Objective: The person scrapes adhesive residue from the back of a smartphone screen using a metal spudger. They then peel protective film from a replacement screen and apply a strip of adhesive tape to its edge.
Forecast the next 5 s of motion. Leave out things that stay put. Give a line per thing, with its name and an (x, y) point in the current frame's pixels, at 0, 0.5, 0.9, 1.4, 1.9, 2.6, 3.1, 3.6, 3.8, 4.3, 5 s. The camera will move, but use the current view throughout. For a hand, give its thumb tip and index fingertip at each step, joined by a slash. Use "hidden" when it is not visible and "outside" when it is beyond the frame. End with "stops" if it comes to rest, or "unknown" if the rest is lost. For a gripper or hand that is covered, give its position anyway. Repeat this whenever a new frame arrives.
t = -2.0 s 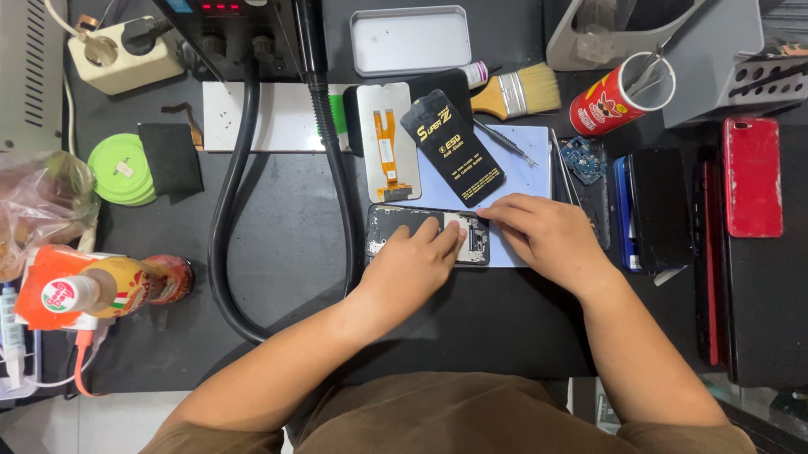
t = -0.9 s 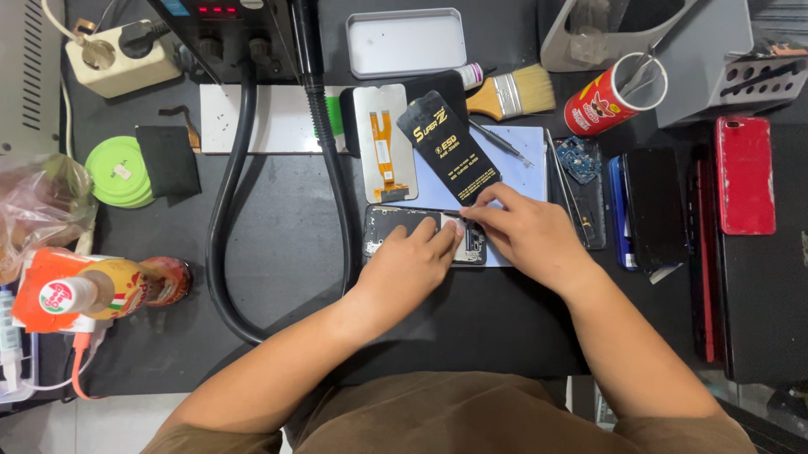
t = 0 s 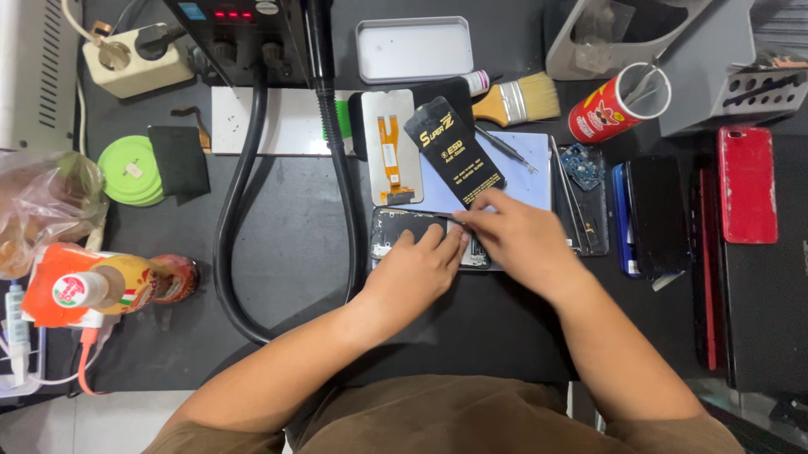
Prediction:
black smartphone frame: (432, 241) (435, 241) (445, 238) stops
thin metal spudger: (454, 218) (455, 218) (467, 216) (451, 215) (445, 214) (443, 216) (441, 216) (444, 216) (442, 216) (431, 214) (427, 213)
left hand: (435, 266)/(460, 230) (436, 270)/(461, 232) (448, 274)/(472, 237) (449, 273)/(472, 241) (448, 275)/(470, 243) (450, 274)/(471, 243) (449, 276)/(470, 244) (449, 274)/(467, 244) (449, 274)/(467, 244) (447, 272)/(453, 248) (444, 273)/(449, 254)
right hand: (475, 233)/(460, 217) (469, 227)/(457, 214) (483, 228)/(469, 212) (468, 229)/(454, 214) (463, 225)/(448, 213) (467, 231)/(448, 215) (459, 228)/(445, 216) (458, 227)/(450, 216) (456, 227)/(448, 215) (447, 229)/(434, 213) (447, 229)/(428, 211)

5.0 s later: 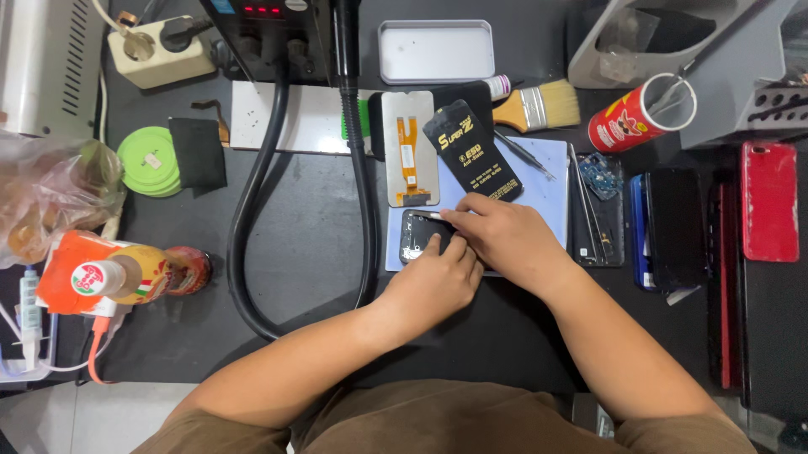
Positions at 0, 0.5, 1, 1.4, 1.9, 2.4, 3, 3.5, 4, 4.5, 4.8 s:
black smartphone frame: (460, 241) (458, 241) (460, 239) (459, 240) (469, 243) (491, 243) stops
thin metal spudger: (442, 216) (442, 215) (441, 218) (440, 217) (501, 245) (537, 271) (471, 219) stops
left hand: (456, 276)/(462, 258) (456, 278)/(463, 256) (456, 278)/(462, 259) (456, 279)/(460, 262) (463, 272)/(483, 245) (441, 273)/(466, 243) stops
right hand: (461, 232)/(444, 214) (459, 229)/(447, 215) (461, 234)/(446, 215) (461, 236)/(446, 214) (500, 266)/(501, 231) (538, 279)/(533, 260) (488, 238)/(474, 219) stops

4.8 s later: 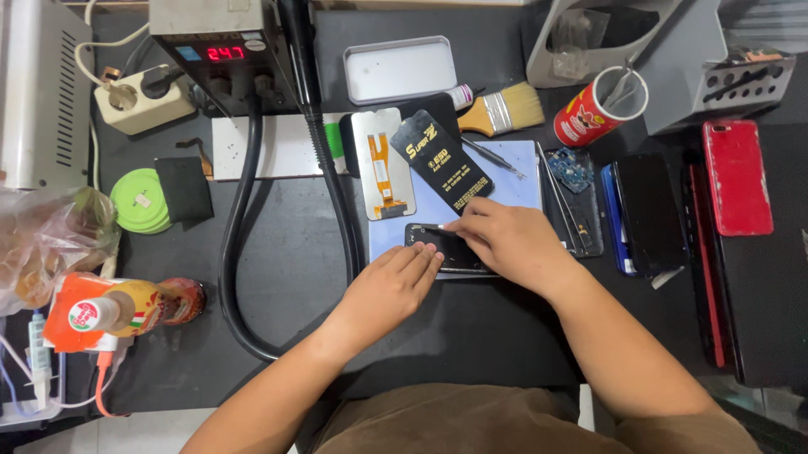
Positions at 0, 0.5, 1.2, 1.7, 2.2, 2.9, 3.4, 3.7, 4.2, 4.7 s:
thin metal spudger: (447, 227) (445, 228) (454, 227) (463, 228) (487, 231) (502, 231) (468, 225) (507, 228) (522, 221) (483, 272)
right hand: (462, 238)/(451, 230) (458, 240)/(447, 230) (459, 235)/(451, 228) (470, 234)/(465, 227) (496, 239)/(490, 232) (507, 237)/(500, 229) (473, 231)/(469, 222) (514, 235)/(509, 227) (515, 255)/(523, 223) (489, 274)/(482, 258)

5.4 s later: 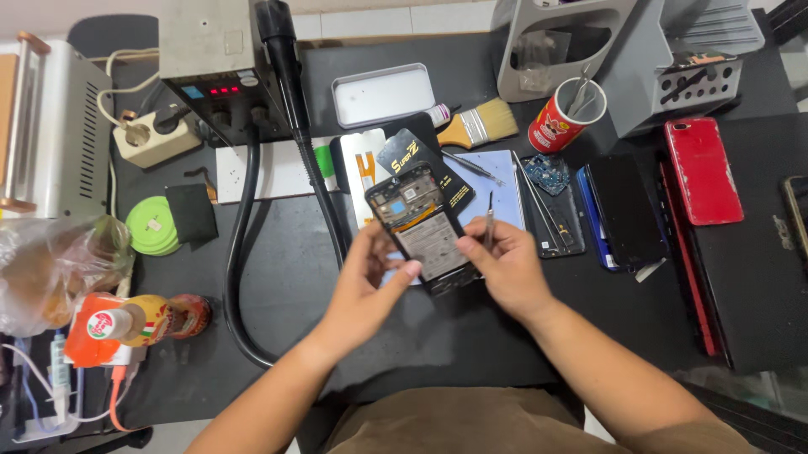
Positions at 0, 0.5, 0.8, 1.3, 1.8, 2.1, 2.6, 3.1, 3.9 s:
black smartphone frame: (423, 230) (428, 250) (420, 255) (416, 262) stops
thin metal spudger: (490, 224) (506, 200) (496, 226) (477, 241) stops
left hand: (415, 269)/(398, 219) (408, 274)/(429, 241) (414, 274)/(433, 246) (411, 280)/(428, 252) (412, 282)/(428, 254) (412, 282)/(428, 256) (413, 282)/(429, 256) (413, 282)/(428, 257) (409, 289)/(427, 258)
right hand: (463, 243)/(464, 236) (508, 211)/(503, 203) (489, 234)/(486, 220) (480, 247)/(478, 241) (484, 248)/(482, 241) (487, 249)/(485, 243) stops

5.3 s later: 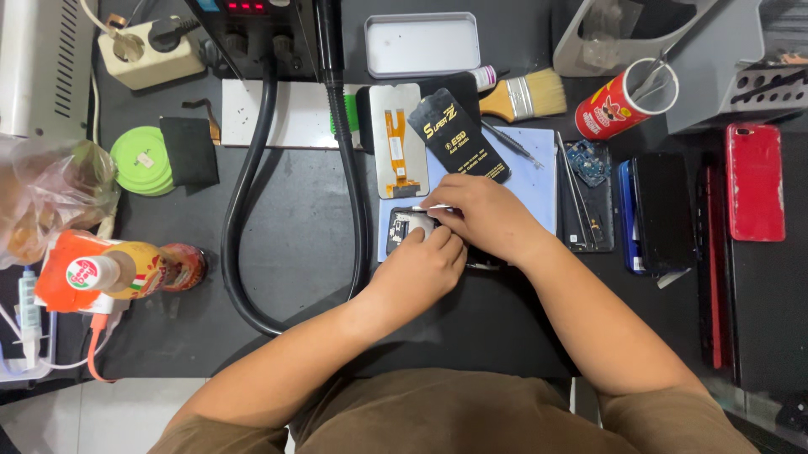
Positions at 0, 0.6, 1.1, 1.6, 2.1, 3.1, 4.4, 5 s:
black smartphone frame: (448, 238) (449, 241) (450, 242) (454, 242) (455, 242) (460, 241) stops
thin metal spudger: (429, 208) (477, 219) (487, 206) (529, 233) (526, 226) (531, 225) (546, 222) (539, 224)
left hand: (440, 265)/(447, 253) (445, 263)/(462, 238) (447, 265)/(465, 239) (447, 266)/(470, 238) (449, 266)/(469, 238) (453, 264)/(474, 236) stops
right hand: (436, 214)/(428, 206) (479, 227)/(476, 216) (490, 214)/(492, 204) (530, 238)/(529, 228) (532, 236)/(526, 223) (536, 235)/(540, 227) (550, 232)/(547, 220) (540, 231)/(535, 220)

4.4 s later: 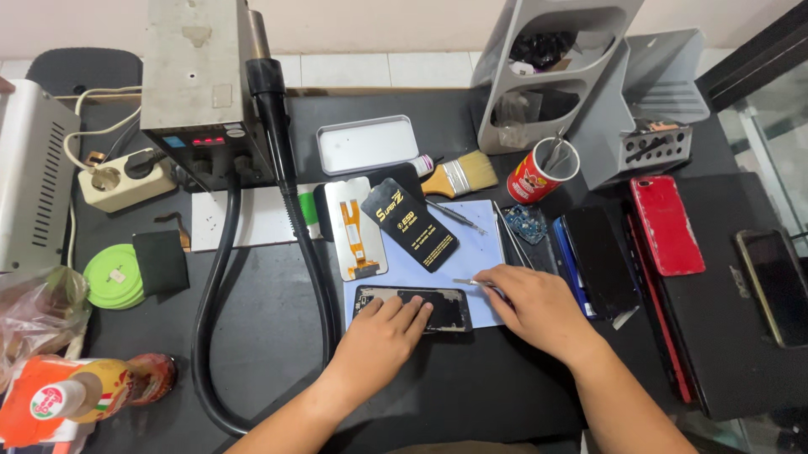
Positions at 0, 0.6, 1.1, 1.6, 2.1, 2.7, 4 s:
thin metal spudger: (481, 282) (475, 286) (470, 287) (476, 288) (473, 290) (473, 291) (399, 286)
right hand: (486, 292)/(482, 281) (477, 292)/(472, 282) (467, 293)/(466, 284) (474, 292)/(476, 287) (473, 294)/(472, 288) (472, 294)/(474, 290) (407, 297)/(398, 285)

